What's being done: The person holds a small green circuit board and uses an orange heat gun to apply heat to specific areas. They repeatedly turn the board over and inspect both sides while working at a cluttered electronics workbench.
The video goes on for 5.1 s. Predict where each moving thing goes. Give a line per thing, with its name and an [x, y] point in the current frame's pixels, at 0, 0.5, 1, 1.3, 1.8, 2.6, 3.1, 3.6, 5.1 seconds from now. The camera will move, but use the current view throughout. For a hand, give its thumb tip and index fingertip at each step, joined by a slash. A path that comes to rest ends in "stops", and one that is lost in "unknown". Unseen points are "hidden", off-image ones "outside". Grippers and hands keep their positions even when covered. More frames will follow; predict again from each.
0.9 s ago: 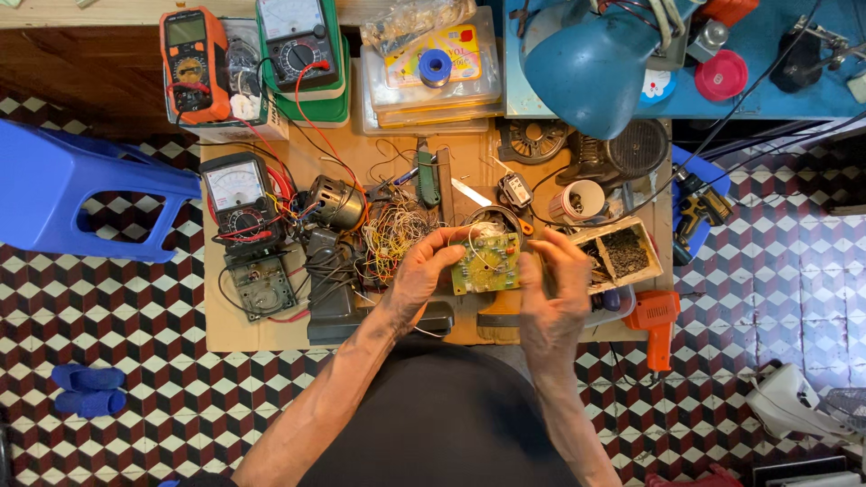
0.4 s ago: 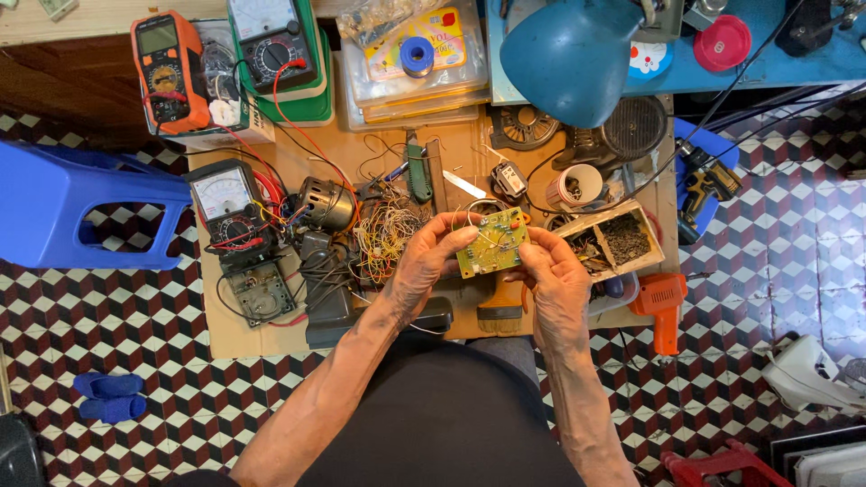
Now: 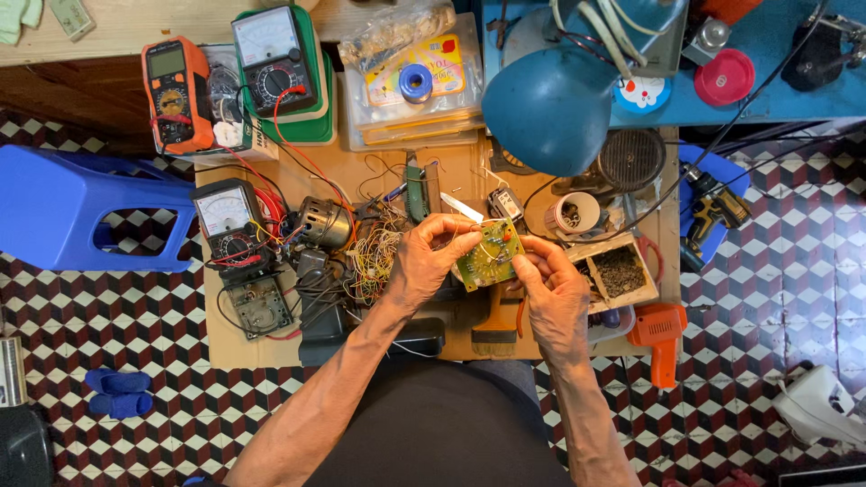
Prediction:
small green circuit board: [489, 254] [499, 244] [513, 241] [513, 241] [510, 244] [504, 243] [500, 245] [497, 245] [487, 266]
left hand: [475, 240]/[475, 233] [486, 226]/[484, 210] [479, 224]/[476, 206] [471, 223]/[474, 213] [470, 226]/[474, 219] [486, 224]/[486, 207] [484, 222]/[484, 204] [480, 223]/[483, 205] [460, 251]/[455, 244]
right hand: [518, 259]/[517, 239] [520, 257]/[520, 238] [532, 259]/[534, 241] [535, 257]/[537, 238] [533, 260]/[533, 244] [536, 260]/[533, 244] [534, 263]/[531, 247] [531, 264]/[529, 248] [506, 275]/[509, 262]

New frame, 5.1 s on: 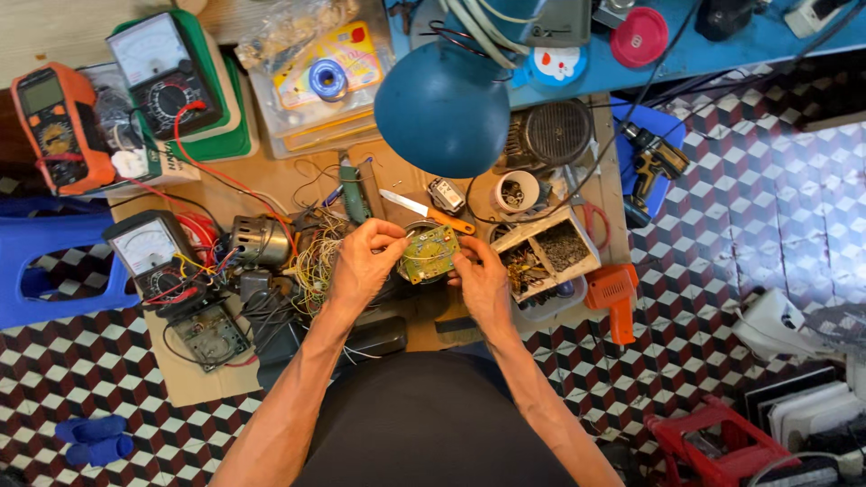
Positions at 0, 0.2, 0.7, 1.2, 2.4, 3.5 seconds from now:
small green circuit board: [429, 253] [435, 254] [415, 243] stops
blue and white pen: [333, 195] [333, 195] [333, 195] [333, 195] [297, 172] [516, 297]
left hand: [404, 241]/[399, 233] [406, 241]/[401, 232] [430, 278]/[423, 235] [408, 279]/[387, 239] [280, 170]/[280, 170] [485, 332]/[486, 338]
right hand: [457, 255]/[459, 242] [491, 279]/[487, 270] [368, 335]/[366, 272] [322, 341]/[314, 291] [462, 334]/[458, 327] [515, 293]/[506, 306]

